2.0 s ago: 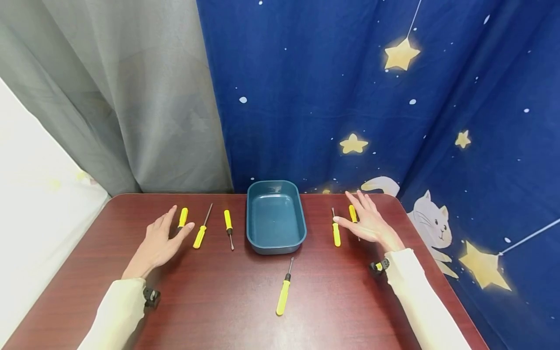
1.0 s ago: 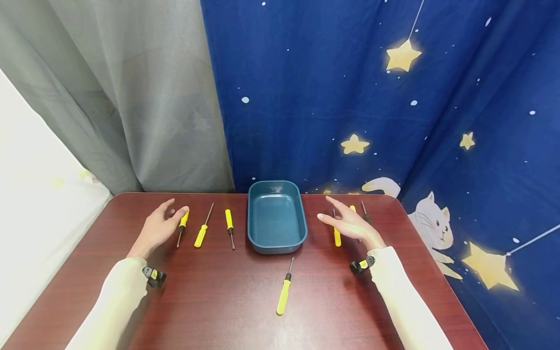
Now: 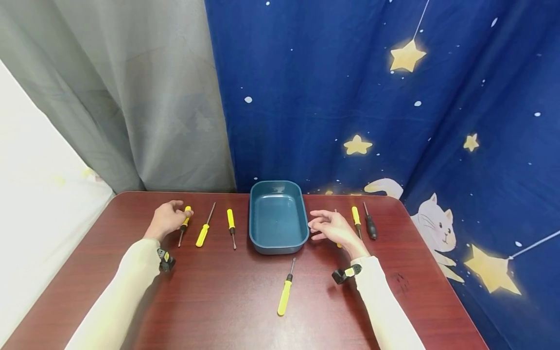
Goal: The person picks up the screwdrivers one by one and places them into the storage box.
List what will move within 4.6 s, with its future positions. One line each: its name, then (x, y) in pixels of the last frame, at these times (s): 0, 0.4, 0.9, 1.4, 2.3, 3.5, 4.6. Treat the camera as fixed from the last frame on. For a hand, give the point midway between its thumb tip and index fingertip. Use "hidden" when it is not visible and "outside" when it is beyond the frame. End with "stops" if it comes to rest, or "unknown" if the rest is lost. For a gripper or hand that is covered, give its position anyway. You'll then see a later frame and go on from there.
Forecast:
short yellow and black screwdriver: (185, 225) (185, 224) (185, 224) (188, 223) (194, 214) (214, 207) (247, 202)
left hand: (180, 208) (181, 213) (181, 214) (183, 212) (189, 203) (211, 194) (244, 189)

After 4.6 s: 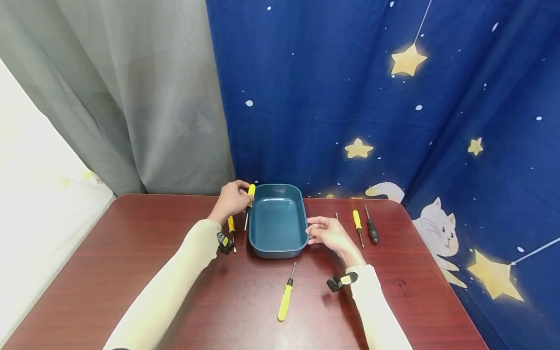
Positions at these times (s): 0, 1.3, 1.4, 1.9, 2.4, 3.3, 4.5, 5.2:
short yellow and black screwdriver: (248, 205) (270, 206) (272, 206) (278, 209) (284, 214) (292, 216) (296, 218) (296, 218)
left hand: (245, 192) (267, 194) (268, 195) (274, 198) (280, 203) (286, 207) stops

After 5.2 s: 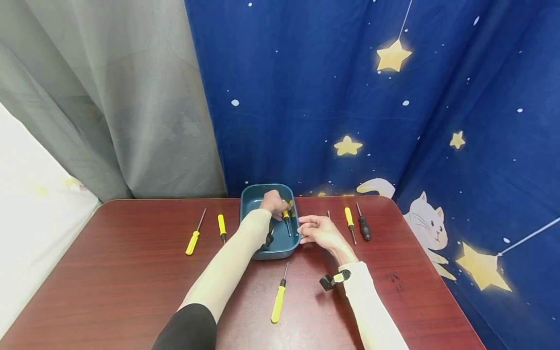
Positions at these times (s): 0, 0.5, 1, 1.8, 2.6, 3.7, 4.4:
left hand: (281, 209) (278, 200) (281, 200) (277, 194) (254, 188) (216, 198) (201, 211)

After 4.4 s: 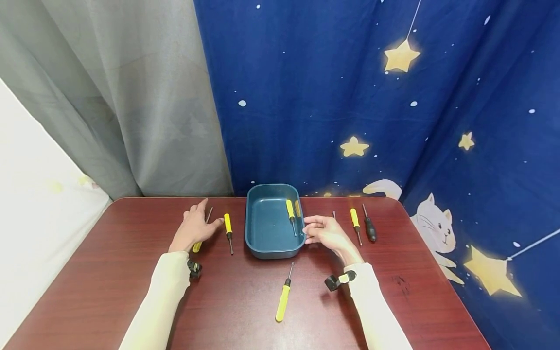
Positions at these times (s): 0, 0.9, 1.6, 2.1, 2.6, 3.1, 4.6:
screwdriver with all-yellow handle: (202, 231) (203, 231) (204, 232) (204, 230) (209, 226) (215, 224) (235, 208)
left hand: (207, 209) (199, 228) (199, 228) (200, 227) (203, 222) (209, 220) (232, 204)

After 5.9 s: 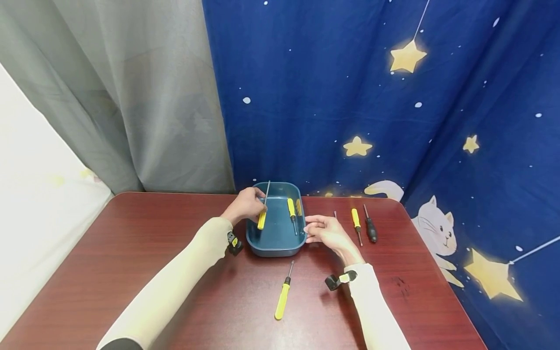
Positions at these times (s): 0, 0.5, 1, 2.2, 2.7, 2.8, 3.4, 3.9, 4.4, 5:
screwdriver with all-yellow handle: (264, 206) (270, 209) (276, 212) (286, 218) (290, 219) stops
left hand: (260, 204) (265, 208) (270, 215) (281, 216) (284, 219) (284, 219) (286, 218) (286, 217) (287, 211) (288, 200)

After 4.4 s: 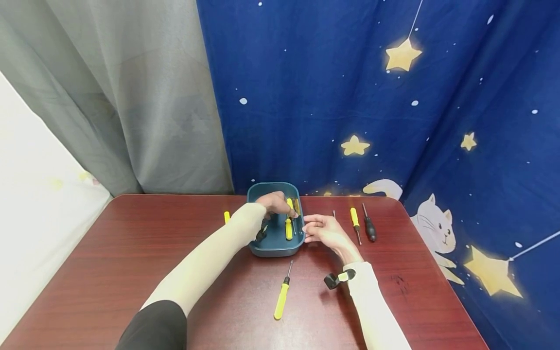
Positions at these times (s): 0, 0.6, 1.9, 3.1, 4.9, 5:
short yellow and black screwdriver: (227, 218) (227, 218) (227, 218) (227, 218) (227, 229) (228, 229)
left hand: (286, 211) (287, 199) (253, 189) (226, 205) (223, 219) (225, 218)

